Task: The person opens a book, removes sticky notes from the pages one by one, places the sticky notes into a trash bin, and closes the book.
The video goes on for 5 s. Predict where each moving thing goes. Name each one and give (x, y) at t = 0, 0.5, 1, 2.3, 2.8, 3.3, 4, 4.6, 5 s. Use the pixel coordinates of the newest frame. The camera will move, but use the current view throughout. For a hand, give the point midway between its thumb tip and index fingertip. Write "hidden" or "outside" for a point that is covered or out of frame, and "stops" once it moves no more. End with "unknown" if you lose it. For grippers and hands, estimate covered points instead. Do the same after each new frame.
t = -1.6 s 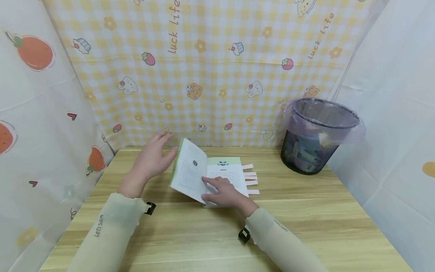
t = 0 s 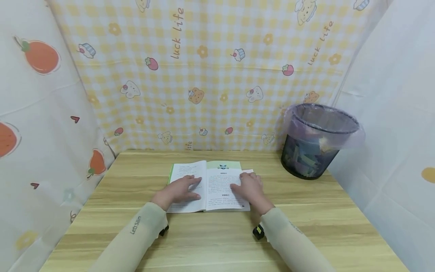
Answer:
left hand: (198, 189) (199, 190) (199, 190) (198, 189) (198, 189) (195, 187) (176, 185) (169, 166) (186, 172)
right hand: (233, 182) (236, 183) (237, 181) (233, 170) unknown

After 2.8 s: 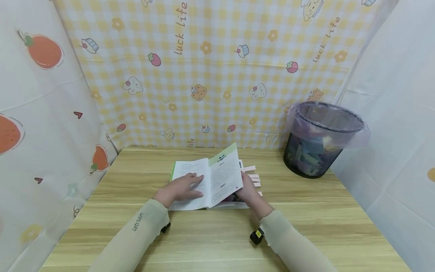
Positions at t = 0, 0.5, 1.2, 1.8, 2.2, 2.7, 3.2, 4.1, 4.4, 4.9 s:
yellow square sticky note: hidden hidden (230, 183) (230, 183) (230, 183) (230, 183) (230, 183) (230, 183) (226, 184) (236, 170)
left hand: (200, 187) (197, 184) (178, 182) (172, 163) (188, 170) (208, 185) (209, 186) unknown

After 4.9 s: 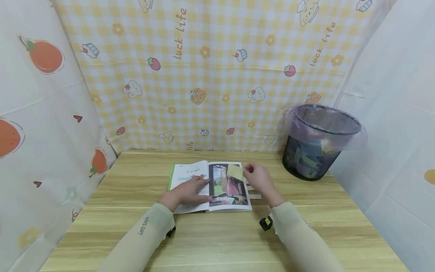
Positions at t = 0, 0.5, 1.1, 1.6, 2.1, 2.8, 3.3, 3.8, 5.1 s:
yellow square sticky note: (235, 172) (270, 140) (319, 111) (325, 126) hidden hidden hidden hidden hidden
right hand: (242, 172) (279, 140) (332, 110) (337, 117) (298, 119) (269, 144) (261, 155) (251, 166) (252, 171)

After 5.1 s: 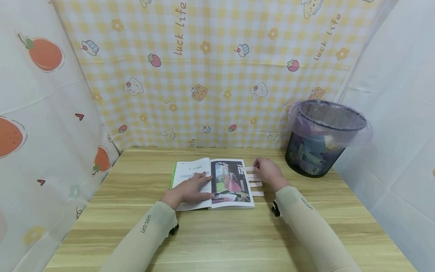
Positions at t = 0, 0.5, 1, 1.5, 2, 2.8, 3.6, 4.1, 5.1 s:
pink sticky tab strip: (250, 168) (256, 166) (259, 146) (280, 118) (312, 108) hidden hidden hidden hidden
right hand: (254, 168) (256, 166) (265, 148) (289, 120) (323, 110) (333, 116) (266, 151) (247, 181) (244, 182)

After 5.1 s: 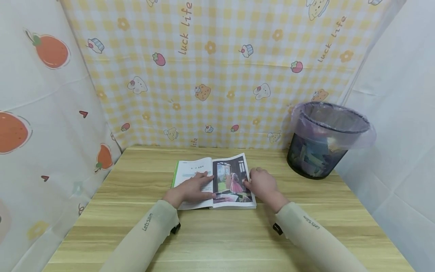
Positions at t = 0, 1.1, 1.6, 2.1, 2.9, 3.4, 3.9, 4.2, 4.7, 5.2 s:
right hand: (246, 182) (217, 185) (212, 184) (203, 192) (203, 194) (210, 194) (221, 192) (237, 180) (242, 178) (242, 179)

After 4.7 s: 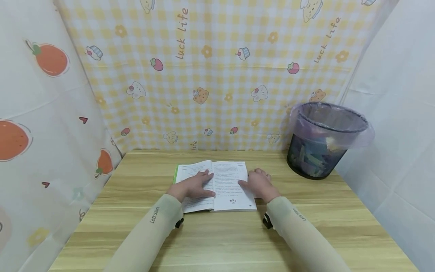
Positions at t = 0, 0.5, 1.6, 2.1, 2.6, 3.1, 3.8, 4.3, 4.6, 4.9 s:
right hand: (242, 180) (241, 181) (236, 165) (225, 175) (220, 176) (208, 186) (200, 195) stops

